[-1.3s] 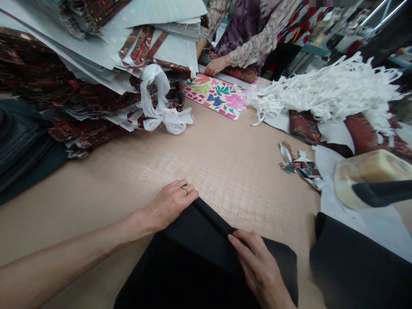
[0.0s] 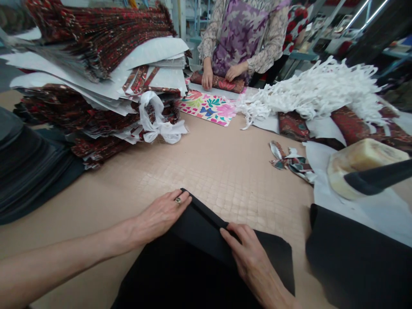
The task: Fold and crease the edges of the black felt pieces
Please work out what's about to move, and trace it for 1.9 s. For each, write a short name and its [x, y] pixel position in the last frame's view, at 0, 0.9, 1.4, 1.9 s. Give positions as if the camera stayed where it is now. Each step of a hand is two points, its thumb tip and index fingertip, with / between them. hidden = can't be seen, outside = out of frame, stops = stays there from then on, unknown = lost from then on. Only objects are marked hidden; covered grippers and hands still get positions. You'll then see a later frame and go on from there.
black felt piece: [193, 268] [215, 274] [229, 277] [234, 280]
left hand: [175, 209]/[190, 201] [205, 245]/[224, 231] [211, 248]/[230, 233] [218, 249]/[237, 235]
right hand: [236, 243]/[219, 232] [250, 242]/[238, 235] [284, 252]/[269, 242] [301, 264]/[283, 249]

